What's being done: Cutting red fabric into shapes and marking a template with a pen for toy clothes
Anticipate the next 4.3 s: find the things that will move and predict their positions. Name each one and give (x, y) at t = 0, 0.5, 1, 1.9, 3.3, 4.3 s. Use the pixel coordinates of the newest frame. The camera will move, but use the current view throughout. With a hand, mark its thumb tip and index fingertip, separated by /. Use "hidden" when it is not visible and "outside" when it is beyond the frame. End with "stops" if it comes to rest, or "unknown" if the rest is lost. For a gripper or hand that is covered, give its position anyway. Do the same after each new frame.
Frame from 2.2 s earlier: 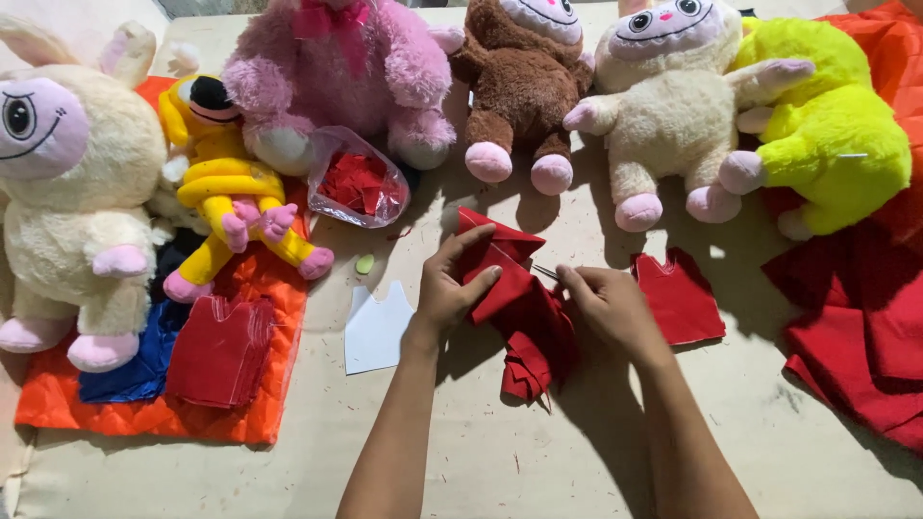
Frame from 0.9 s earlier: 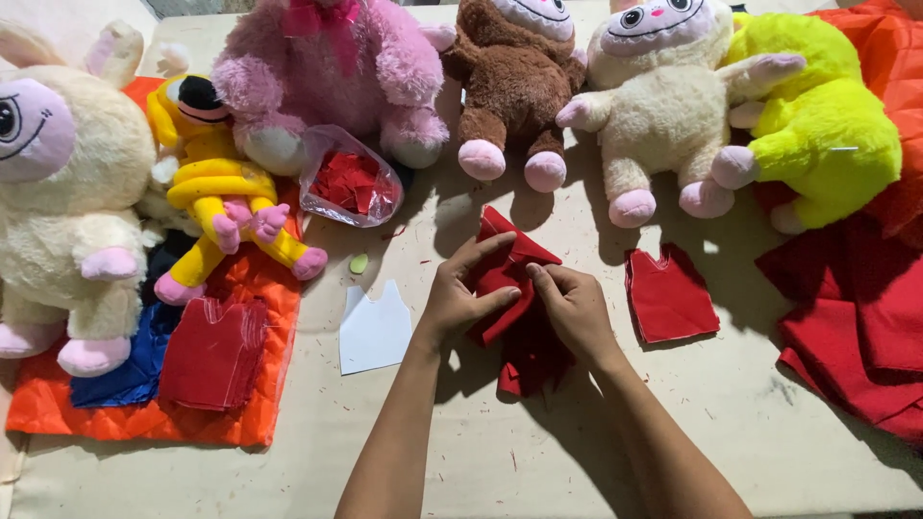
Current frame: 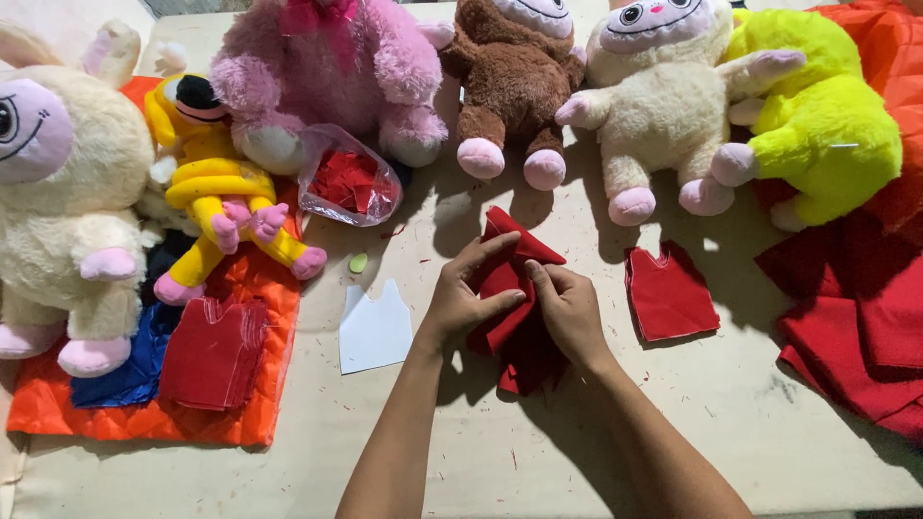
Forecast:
left hand: (529, 299)/(517, 232) (510, 270)/(506, 223) (524, 288)/(511, 227) (502, 261)/(475, 207) (523, 273)/(508, 224) (531, 282)/(513, 229)

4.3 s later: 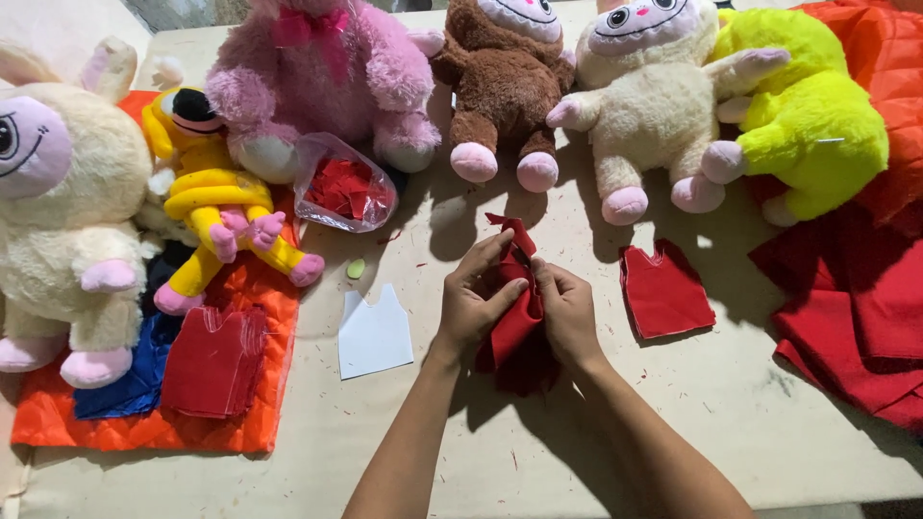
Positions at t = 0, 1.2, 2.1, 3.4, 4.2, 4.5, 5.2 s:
black thread snips: (525, 261) hidden hidden (551, 259) (530, 260) stops
jagged red fabric remnant: (516, 324) (522, 327) (522, 327) (535, 357) stops
red vest-shaped fabric cutout: hidden hidden hidden (507, 297) (505, 318) stops
left hand: (526, 284)/(506, 231) (530, 296)/(502, 223) (524, 295)/(499, 227) (491, 275)/(491, 284) (514, 271)/(516, 268) (515, 277)/(521, 272) (515, 276)/(521, 274)
right hand: (531, 255)/(529, 299) (530, 256)/(518, 288) (536, 257)/(523, 282) (525, 273)/(535, 281) (546, 259)/(527, 259) (538, 270)/(526, 270) (539, 262)/(528, 268)

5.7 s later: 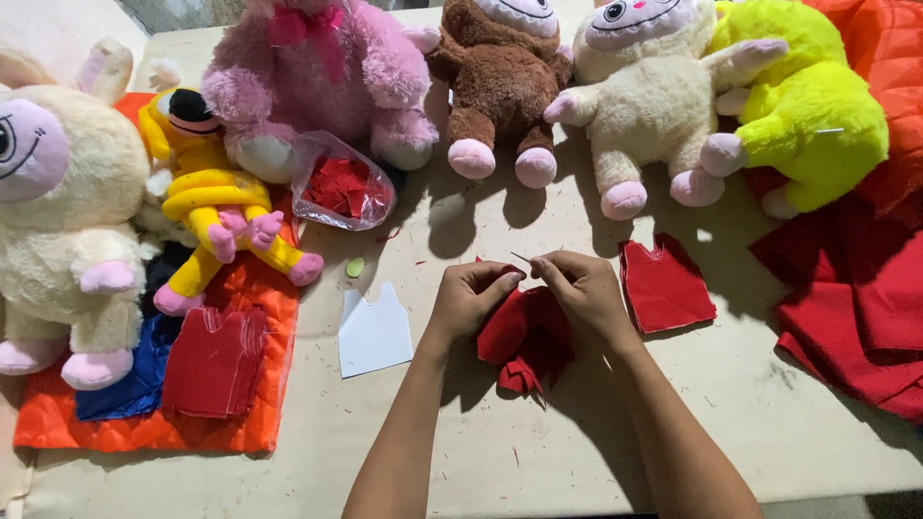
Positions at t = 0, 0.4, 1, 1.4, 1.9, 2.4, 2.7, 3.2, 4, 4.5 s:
black thread snips: (526, 261) (519, 270) (520, 270) (521, 270) (524, 266) (530, 258) (543, 247) (560, 238) (536, 248) (558, 240)
red vest-shaped fabric cutout: (502, 321) (501, 321) (499, 322) (498, 322) (499, 321) (499, 321) (495, 299) (512, 285) (499, 268) (504, 251)
left hand: (518, 276)/(524, 274) (517, 279)/(523, 276) (519, 277)/(524, 276) (513, 275)/(523, 274) (515, 279)/(525, 278) (517, 277)/(524, 276) (481, 249)/(498, 252) (516, 276)/(506, 271) (512, 258)/(491, 258) (491, 243)/(492, 245)
right hand: (540, 259)/(527, 266) (530, 267)/(520, 271) (529, 268)/(519, 271) (531, 266)/(521, 271) (536, 262)/(525, 271) (540, 254)/(534, 273) (534, 264)/(533, 275) (543, 245)/(547, 261) (536, 257)/(523, 258) (539, 256)/(547, 265)

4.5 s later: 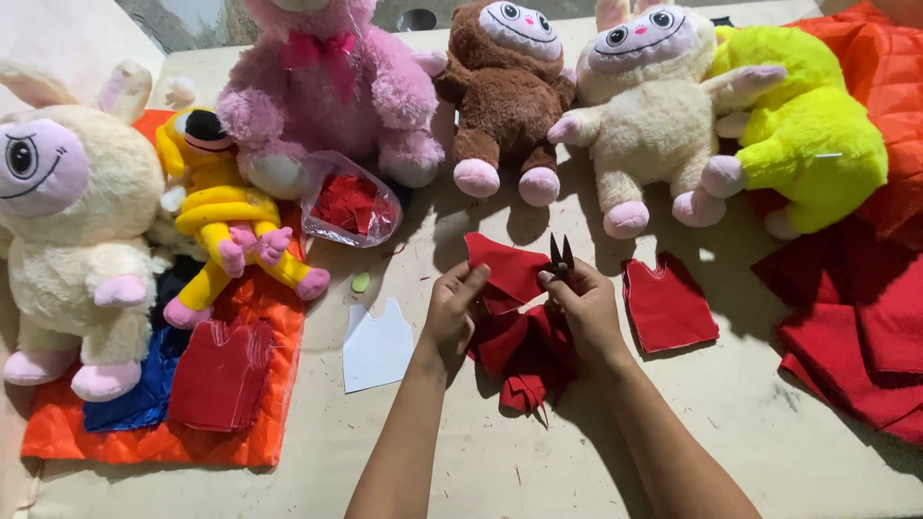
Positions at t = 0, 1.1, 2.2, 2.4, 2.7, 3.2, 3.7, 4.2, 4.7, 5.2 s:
black thread snips: (561, 259) (552, 287) (720, 243) (704, 274) (699, 282) (713, 282) (653, 288) (592, 293) (605, 298) (590, 293)
jagged red fabric remnant: (524, 353) (524, 353) (524, 353) (524, 353) (524, 353) (524, 353) (533, 372) (526, 349) (557, 376) (539, 345)
red vest-shaped fabric cutout: (508, 272) (490, 296) (678, 313) (682, 324) (675, 324) (695, 342) stops
left hand: (495, 262)/(497, 264) (495, 281)/(471, 305) (509, 274)/(517, 280) (510, 277)/(516, 283) (513, 279)/(517, 284) (515, 280)/(518, 286) (516, 306)/(505, 286) (478, 266)/(474, 256) (503, 314)/(494, 267) (445, 253)/(475, 246)
right hand: (543, 275)/(550, 284) (527, 303)/(527, 284) (692, 267)/(708, 271) (680, 295)/(705, 303) (678, 296)/(685, 301) (691, 285)/(708, 263) (629, 320)/(629, 271) (565, 314)/(566, 302) (574, 318)/(556, 311) (554, 325)/(555, 307)

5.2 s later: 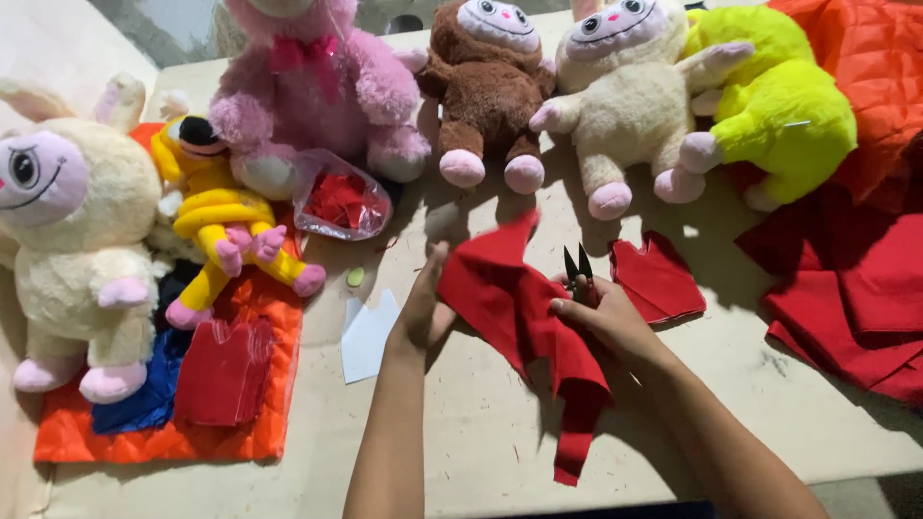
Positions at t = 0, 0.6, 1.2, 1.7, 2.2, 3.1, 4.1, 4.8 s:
black thread snips: (580, 272) (609, 326) (511, 247) (580, 238) (589, 242) (570, 254) (524, 302) (527, 295)
jagged red fabric remnant: (526, 317) (526, 347) (510, 354) (527, 325) (500, 280) (479, 319) stops
white paper vest template: (368, 339) (368, 339) (368, 339) (368, 339) (368, 339) (374, 328) (484, 331) (480, 320)
left hand: (437, 241)/(467, 235) (462, 276)/(465, 234) (466, 290)/(467, 232) (468, 278)/(471, 228) (458, 233)/(460, 207) (425, 344)/(375, 308) (476, 339)/(482, 283) (479, 339)/(478, 285)
right hand: (546, 305)/(547, 289) (576, 363)/(601, 352) (509, 270)/(498, 257) (556, 266)/(574, 274) (575, 263)/(581, 270) (566, 271)/(567, 256) (532, 314)/(523, 281) (523, 307)/(525, 283)

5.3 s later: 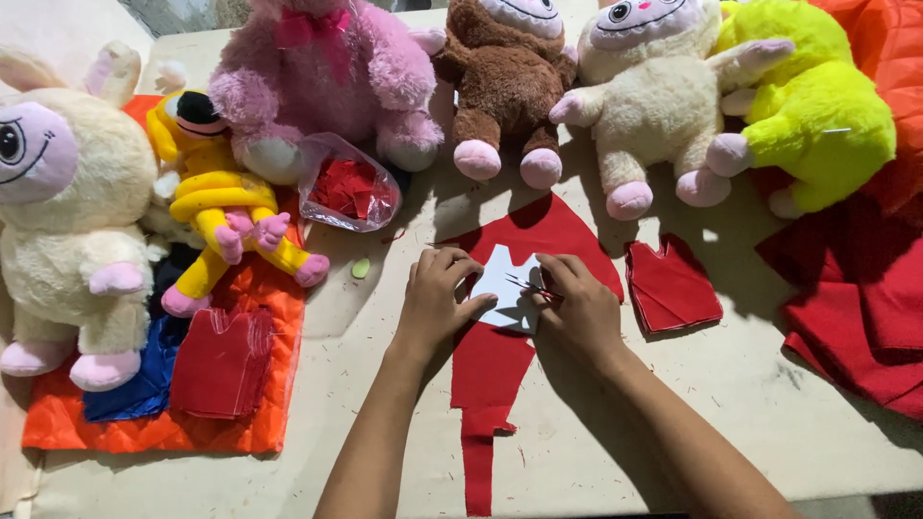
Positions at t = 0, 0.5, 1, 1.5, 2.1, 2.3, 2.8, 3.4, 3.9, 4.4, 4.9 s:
black thread snips: (531, 287) (514, 273) (519, 265) stops
white paper vest template: (506, 291) (496, 278) (493, 263) stops
left hand: (494, 297)/(482, 272) (486, 310)/(460, 251) (480, 294)/(446, 241) (476, 289)/(458, 243) (486, 303)/(462, 252) (487, 303)/(456, 251) (488, 300)/(456, 251) stops
right hand: (536, 300)/(538, 256) (538, 290)/(511, 254) (526, 280)/(510, 240) (526, 284)/(509, 244) (522, 281)/(507, 245) (520, 277)/(506, 244) (522, 278)/(507, 243) stops

